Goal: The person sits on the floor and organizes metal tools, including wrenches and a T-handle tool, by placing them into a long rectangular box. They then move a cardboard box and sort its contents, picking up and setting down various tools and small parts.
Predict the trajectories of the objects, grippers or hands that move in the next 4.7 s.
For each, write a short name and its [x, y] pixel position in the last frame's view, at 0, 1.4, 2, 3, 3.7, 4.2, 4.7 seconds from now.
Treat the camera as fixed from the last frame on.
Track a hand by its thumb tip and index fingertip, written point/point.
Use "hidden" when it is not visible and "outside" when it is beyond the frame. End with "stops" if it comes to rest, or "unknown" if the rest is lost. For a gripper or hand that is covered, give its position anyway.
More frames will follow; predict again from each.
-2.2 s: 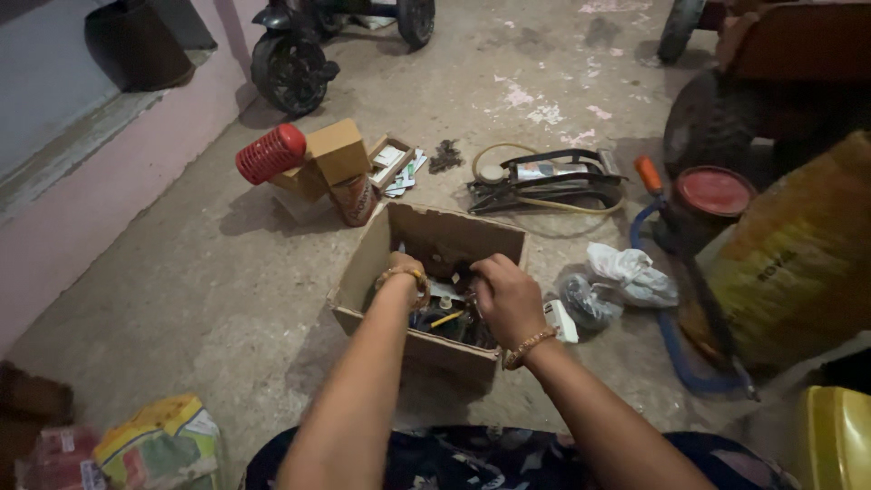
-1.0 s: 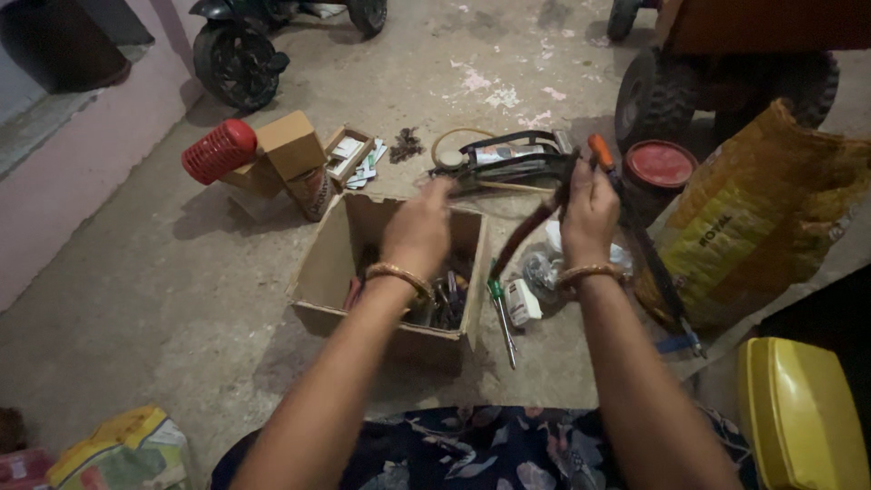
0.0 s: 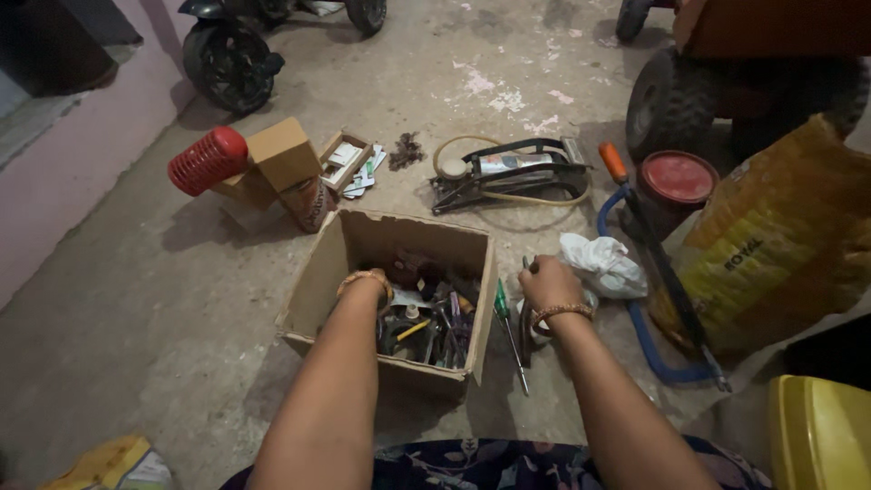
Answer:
rusty long-handled snips: [528, 310] [553, 292] stops
flat silver spanner: [406, 295] [469, 239] [548, 269] [513, 292] [525, 299] stops
small clear bag of rusty parts: hidden hidden hidden hidden [571, 261] [671, 300] [601, 314]
left hand: [382, 302]/[378, 284] [434, 186]/[425, 181] [430, 274]/[416, 263] [393, 260]/[396, 264] [503, 222]/[507, 215] [608, 257]/[607, 240] [561, 278]/[557, 269]
right hand: [523, 276]/[531, 273] [501, 249]/[515, 214] [540, 294]/[563, 271] [526, 284]/[541, 271] [536, 244]/[546, 218] [622, 253]/[627, 240] [593, 284]/[595, 277]

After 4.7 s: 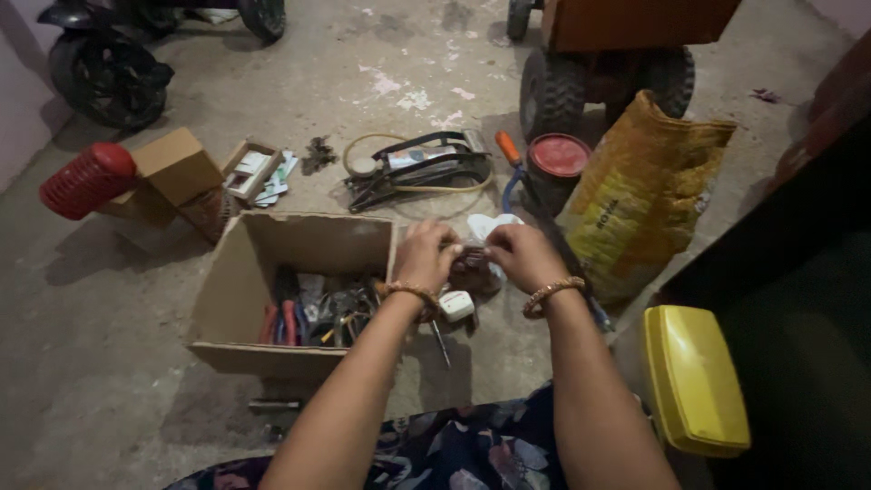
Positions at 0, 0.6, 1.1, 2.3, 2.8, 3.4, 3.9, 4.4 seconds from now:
small clear bag of rusty parts: [472, 269] [515, 296] [497, 319] stops
bunch of steel wrenches: hidden hidden hidden [331, 261] [415, 181] [469, 245] [455, 266] hidden
curved brown wire piece: hidden hidden hidden hidden hidden [404, 272] [400, 265] [398, 242]
left hand: [459, 251]/[455, 244] [419, 213]/[421, 203] [350, 309]/[344, 302] [334, 289]/[313, 267] [415, 211]/[397, 179] [346, 240]/[346, 228] [390, 287]/[385, 262] [389, 258]/[386, 248]
right hand: [489, 254]/[490, 248] [525, 279]/[525, 270] [506, 239]/[529, 210] [449, 247]/[460, 222] [420, 238]/[415, 219] [486, 263]/[490, 261] [476, 285]/[483, 275] [409, 256]/[416, 248]

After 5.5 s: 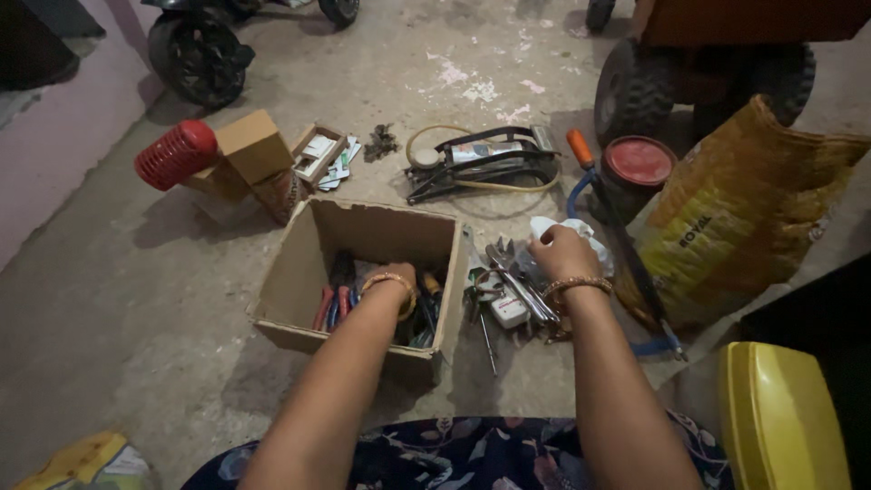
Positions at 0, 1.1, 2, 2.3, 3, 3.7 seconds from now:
bent metal rod tool: hidden hidden [398, 247] [441, 217] [514, 248] [543, 239]
left hand: [415, 293]/[406, 281] [415, 290]/[416, 283] [377, 220]/[374, 220] [426, 183]/[422, 180] [510, 224]/[508, 217] [486, 228]/[494, 218]
right hand: [531, 245]/[543, 245] [521, 242]/[535, 240] [505, 243]/[514, 234] [504, 221]/[495, 216] [542, 232]/[536, 225] [551, 233]/[549, 223]

